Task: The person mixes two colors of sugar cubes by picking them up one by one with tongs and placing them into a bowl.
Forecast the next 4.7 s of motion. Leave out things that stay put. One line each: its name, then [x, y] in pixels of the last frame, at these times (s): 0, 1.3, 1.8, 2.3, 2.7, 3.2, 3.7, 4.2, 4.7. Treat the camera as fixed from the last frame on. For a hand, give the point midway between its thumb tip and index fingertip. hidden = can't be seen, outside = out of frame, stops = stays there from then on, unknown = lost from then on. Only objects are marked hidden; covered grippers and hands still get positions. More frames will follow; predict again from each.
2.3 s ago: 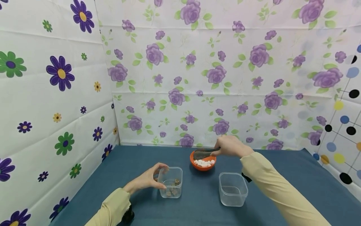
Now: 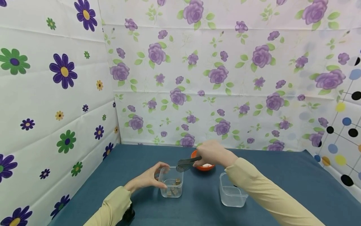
dark metal tongs: [189, 163] [178, 175] [178, 174] [176, 176] [176, 177] [177, 175] [184, 165] [203, 155] [214, 152]
right hand: [197, 163] [183, 171] [183, 170] [182, 174] [181, 176] [183, 173] [191, 166] [211, 155] [220, 152]

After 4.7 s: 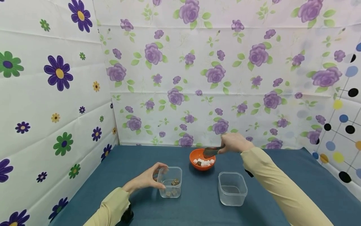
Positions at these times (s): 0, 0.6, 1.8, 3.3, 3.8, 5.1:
dark metal tongs: [213, 151] [212, 151] [183, 166] [170, 179] [170, 179] [181, 165]
right hand: [218, 152] [218, 152] [190, 166] [175, 177] [176, 178] [189, 167]

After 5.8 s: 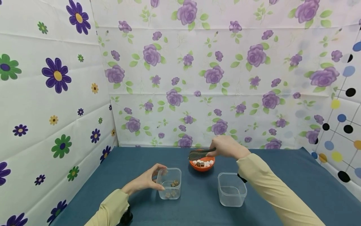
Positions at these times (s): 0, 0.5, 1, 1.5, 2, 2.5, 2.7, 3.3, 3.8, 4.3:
dark metal tongs: [201, 153] [209, 151] [212, 153] [206, 154] [192, 158] [180, 168] [178, 171] [177, 175] [174, 177] [174, 179]
brown sugar cube: [192, 158] [201, 155] hidden hidden hidden hidden hidden hidden hidden hidden
right hand: [209, 154] [216, 154] [218, 154] [214, 154] [201, 159] [188, 167] [187, 168] [184, 172] [180, 173] [180, 173]

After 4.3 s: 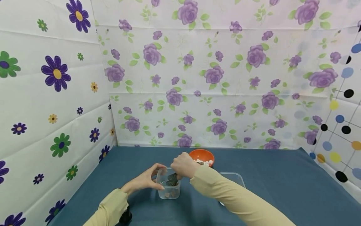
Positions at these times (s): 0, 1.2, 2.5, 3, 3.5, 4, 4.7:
dark metal tongs: [174, 178] [174, 178] [185, 164] [203, 154] [213, 153] [213, 154] [206, 153]
brown sugar cube: hidden hidden [174, 169] [192, 158] [205, 156] hidden hidden
right hand: [179, 172] [179, 173] [193, 166] [211, 154] [220, 153] [220, 154] [214, 154]

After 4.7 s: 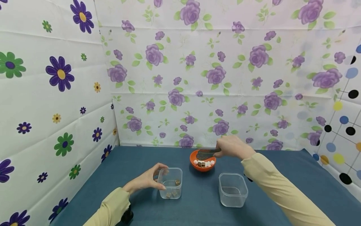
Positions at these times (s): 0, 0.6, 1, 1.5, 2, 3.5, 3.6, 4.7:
dark metal tongs: [208, 153] [193, 158] [183, 167] [178, 173] [176, 178] [174, 179] [173, 179] [182, 167]
brown sugar cube: [178, 183] [178, 183] [178, 183] [178, 183] hidden hidden hidden [172, 170]
right hand: [216, 154] [202, 160] [192, 166] [184, 168] [180, 169] [179, 174] [179, 173] [189, 167]

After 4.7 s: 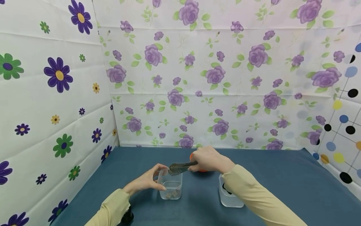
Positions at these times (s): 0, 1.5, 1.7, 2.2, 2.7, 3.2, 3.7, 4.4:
dark metal tongs: [182, 167] [215, 151] [215, 153] [214, 153] [206, 157] [193, 161] [179, 169] [174, 180]
brown sugar cube: [172, 171] [207, 154] hidden hidden hidden hidden hidden hidden
right hand: [189, 168] [223, 154] [222, 153] [221, 154] [215, 157] [202, 163] [187, 170] [181, 178]

